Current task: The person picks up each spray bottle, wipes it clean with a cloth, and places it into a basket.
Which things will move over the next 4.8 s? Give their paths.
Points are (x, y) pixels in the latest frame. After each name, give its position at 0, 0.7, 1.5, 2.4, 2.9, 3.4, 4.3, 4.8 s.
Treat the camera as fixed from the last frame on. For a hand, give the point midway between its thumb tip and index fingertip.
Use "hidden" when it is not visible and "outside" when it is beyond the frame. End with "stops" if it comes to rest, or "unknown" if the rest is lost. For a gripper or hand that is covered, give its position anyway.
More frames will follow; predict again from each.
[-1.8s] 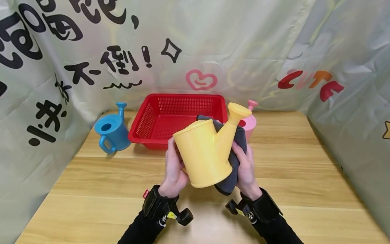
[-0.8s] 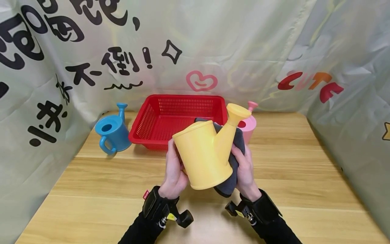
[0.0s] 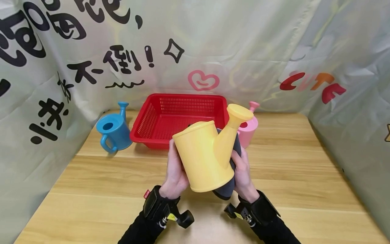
right hand: (228, 144) (227, 143) (227, 144) (226, 144) (235, 141) (229, 146) (231, 143) (236, 142)

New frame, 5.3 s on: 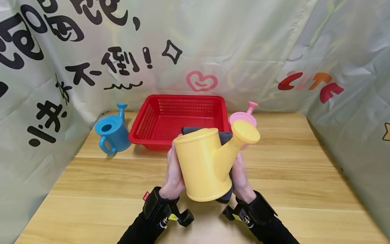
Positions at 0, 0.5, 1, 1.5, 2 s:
dark gray cloth: (234, 169) (232, 172) (233, 161) (231, 162) (228, 166)

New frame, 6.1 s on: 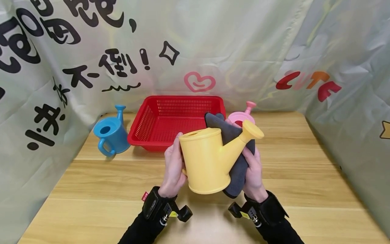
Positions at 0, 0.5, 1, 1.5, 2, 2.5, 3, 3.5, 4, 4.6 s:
yellow watering can: (207, 161) (208, 164) (205, 162) (193, 139) (219, 132) (216, 125) (164, 108) (160, 122) stops
dark gray cloth: (238, 165) (238, 166) (234, 166) (227, 158) (240, 156) (238, 150) (236, 148) (237, 148) (237, 149) (230, 151)
left hand: (190, 136) (193, 139) (188, 137) (167, 138) (208, 157) (216, 159) (169, 125) (160, 129) (153, 135) (208, 140)
right hand: (242, 138) (236, 142) (233, 142) (233, 137) (250, 133) (245, 140) (252, 134) (255, 131) (255, 131) (249, 130)

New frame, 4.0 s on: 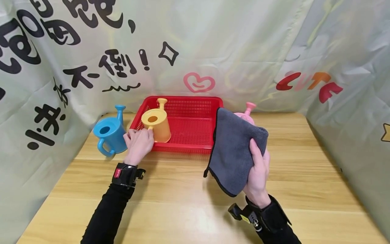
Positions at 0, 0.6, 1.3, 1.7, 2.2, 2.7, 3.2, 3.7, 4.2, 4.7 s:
dark gray cloth: (235, 150) (228, 153) (218, 152) (225, 147) (234, 142) (235, 142) (241, 139) (248, 135) (249, 134) (245, 133)
blue watering can: (112, 134) (112, 134) (112, 134) (112, 134) (112, 134) (111, 135) (109, 116) (154, 114) (213, 135) (213, 138)
left hand: (152, 135) (206, 141) (210, 143) (178, 137) (104, 139) (102, 138) (105, 127) (149, 136) (205, 160) (207, 163)
right hand: (253, 133) (247, 132) (228, 144) (239, 137) (251, 132) (253, 131) (256, 130) (260, 130) (249, 138) (240, 143)

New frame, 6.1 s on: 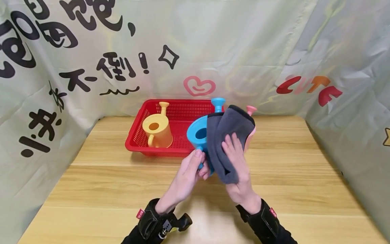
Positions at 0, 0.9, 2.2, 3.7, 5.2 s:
dark gray cloth: (227, 139) (228, 144) (228, 144) (233, 139) (244, 139)
blue watering can: (204, 139) (201, 137) (203, 138) (207, 137) (216, 139)
left hand: (208, 159) (210, 159) (209, 160) (210, 164) (217, 170)
right hand: (226, 158) (221, 162) (222, 166) (228, 162) (242, 149)

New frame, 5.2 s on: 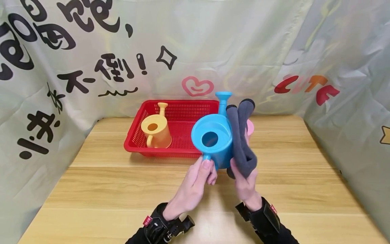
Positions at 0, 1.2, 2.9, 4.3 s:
dark gray cloth: (241, 139) (252, 143) (247, 142) (235, 137)
blue watering can: (213, 139) (211, 139) (211, 148) (201, 147)
left hand: (215, 170) (186, 157) (191, 141) (186, 136)
right hand: (239, 149) (252, 143) (245, 136) (228, 131)

